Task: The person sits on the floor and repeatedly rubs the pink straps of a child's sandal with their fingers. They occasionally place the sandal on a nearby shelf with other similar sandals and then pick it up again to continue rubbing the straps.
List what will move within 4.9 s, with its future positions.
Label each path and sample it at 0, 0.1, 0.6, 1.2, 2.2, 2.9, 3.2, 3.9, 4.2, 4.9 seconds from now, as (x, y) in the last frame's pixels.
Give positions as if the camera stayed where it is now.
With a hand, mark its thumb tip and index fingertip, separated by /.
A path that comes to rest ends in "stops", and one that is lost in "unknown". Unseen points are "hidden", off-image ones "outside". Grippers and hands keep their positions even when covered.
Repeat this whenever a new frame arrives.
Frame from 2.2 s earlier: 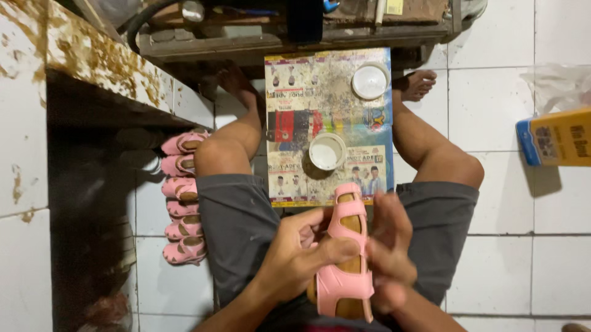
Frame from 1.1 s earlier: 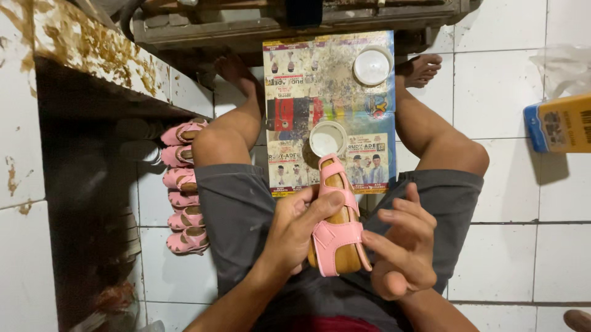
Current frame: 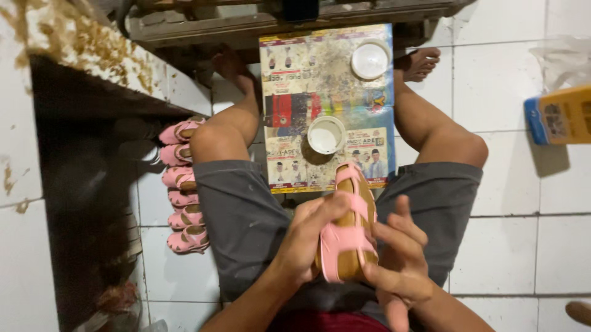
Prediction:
pink child's sandal: (348, 226) (352, 231) (351, 231) (357, 243) (360, 263) (364, 259) (365, 257) (373, 242) (375, 243) (374, 249)
left hand: (342, 199)/(363, 204) (345, 213)/(360, 200) (352, 226)/(356, 198) (358, 240)/(362, 210) (366, 263)/(375, 233) (374, 275)/(371, 220) (378, 280)/(371, 217) (381, 283)/(370, 199) (373, 271)/(374, 198) (371, 256)/(374, 214)
right hand: (425, 330)/(374, 267) (401, 284)/(358, 232) (408, 291)/(375, 231) (417, 291)/(370, 236) (438, 301)/(387, 231) (419, 278)/(380, 225) (438, 283)/(389, 221) (463, 308)/(400, 245) (451, 307)/(397, 245) (463, 296)/(402, 237)

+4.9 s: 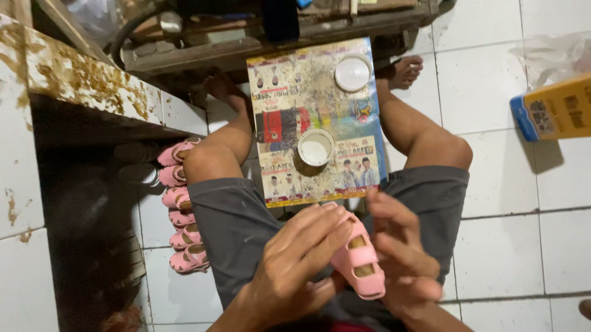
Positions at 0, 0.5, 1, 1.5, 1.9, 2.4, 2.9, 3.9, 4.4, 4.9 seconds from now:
pink child's sandal: (356, 255) (283, 216) (270, 217) (306, 222) (312, 232) (269, 216) (198, 307) outside outside outside
left hand: (356, 263)/(350, 222) (299, 243)/(283, 192) (226, 189)/(284, 184) (272, 183)/(317, 180) (279, 190)/(321, 199) (224, 198)/(273, 184) (150, 299)/(186, 253) outside outside (130, 308)/(118, 308)
right hand: (444, 296)/(381, 242) (352, 185)/(331, 179) (328, 168)/(340, 161) (324, 265)/(317, 205) (322, 282)/(305, 204) outside/(265, 259) outside/(220, 248) outside outside outside

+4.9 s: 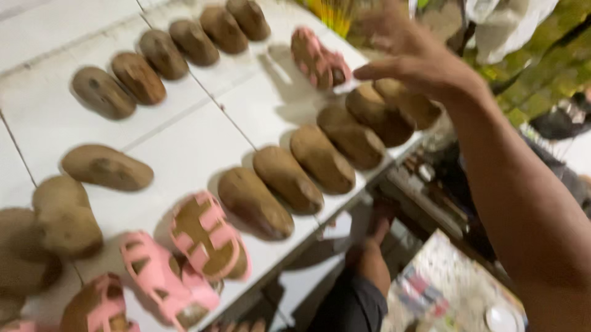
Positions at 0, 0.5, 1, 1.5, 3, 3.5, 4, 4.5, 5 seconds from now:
pink child's sandal: hidden (289, 244) (287, 250) outside outside outside outside outside outside
left hand: (275, 326)/(268, 314) (290, 226)/(278, 224) (303, 239)/(305, 232) outside outside outside outside outside outside
right hand: (356, 82)/outside outside outside outside outside outside outside outside outside

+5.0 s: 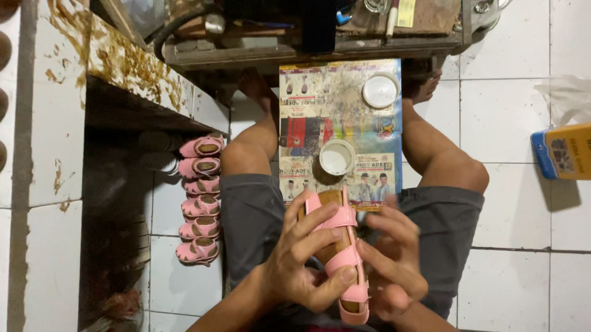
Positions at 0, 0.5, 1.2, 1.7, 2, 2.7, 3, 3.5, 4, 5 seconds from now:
pink child's sandal: (340, 254) (338, 236) (335, 222) (296, 206) (288, 202) (334, 221) (341, 228) (347, 231) (348, 246) (351, 238)
left hand: (351, 273)/(341, 247) (347, 248)/(337, 227) (345, 239)/(347, 221) (314, 222)/(292, 193) (304, 214)/(278, 183) (341, 233)/(331, 190) (351, 259)/(340, 190) (360, 270)/(349, 196) (364, 272)/(362, 216) (352, 216)/(361, 214)
right hand: (407, 306)/(360, 252) (395, 287)/(352, 242) (399, 290)/(358, 236) (334, 182)/(339, 154) (337, 177)/(340, 155) (382, 257)/(348, 208) (401, 280)/(366, 226) (400, 261)/(367, 217) (388, 261)/(371, 216) (409, 287)/(373, 238)

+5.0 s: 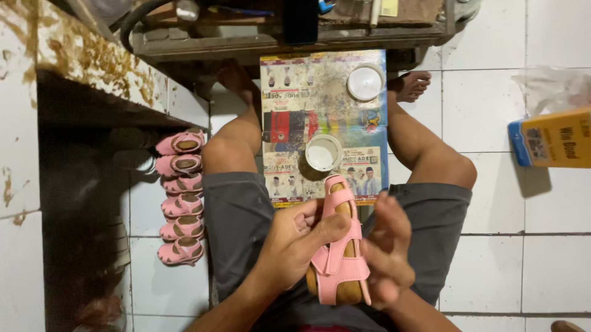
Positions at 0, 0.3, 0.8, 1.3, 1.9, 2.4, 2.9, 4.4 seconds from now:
pink child's sandal: (340, 242) (340, 236) (333, 231) (335, 231) (340, 239) (340, 238) (344, 246) (357, 277)
left hand: (340, 219)/(350, 215) (339, 211)/(350, 214) (329, 199)/(346, 216) (330, 197)/(346, 217) (333, 199)/(355, 210) (327, 202)/(356, 208) (345, 235)/(349, 219) (374, 288)/(372, 241)
right hand: (400, 290)/(363, 242) (388, 268)/(349, 230) (385, 263)/(346, 227) (402, 306)/(360, 248) (390, 323)/(358, 263) outside/(357, 278) outside/(368, 273) (429, 309)/(379, 251)

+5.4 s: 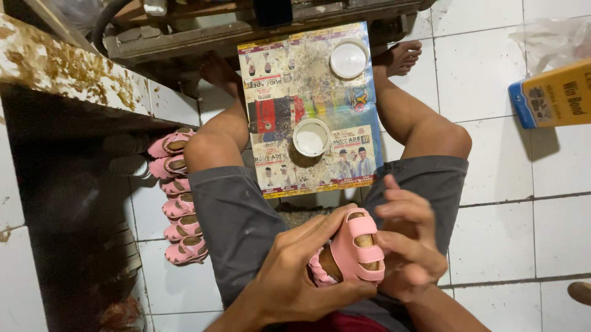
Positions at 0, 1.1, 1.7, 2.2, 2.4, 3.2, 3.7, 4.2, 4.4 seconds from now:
pink child's sandal: (351, 247) (359, 248) (274, 207) (276, 208) (312, 213) (291, 210) (303, 232) (313, 237) (316, 253)
left hand: (370, 293)/(352, 206) (361, 262)/(352, 222) (248, 201)/(281, 175) (237, 179)/(286, 170) (275, 172)/(319, 166) (257, 178)/(302, 173) (277, 194)/(318, 196) (292, 219)/(324, 211) (315, 257)/(323, 210)
right hand: (417, 278)/(372, 233) (431, 287)/(376, 238) (323, 175)/(324, 156) (335, 169)/(334, 171) (348, 188)/(318, 179) (317, 300)/(300, 228) (330, 315)/(299, 235) (370, 260)/(322, 211) (358, 268)/(328, 210)

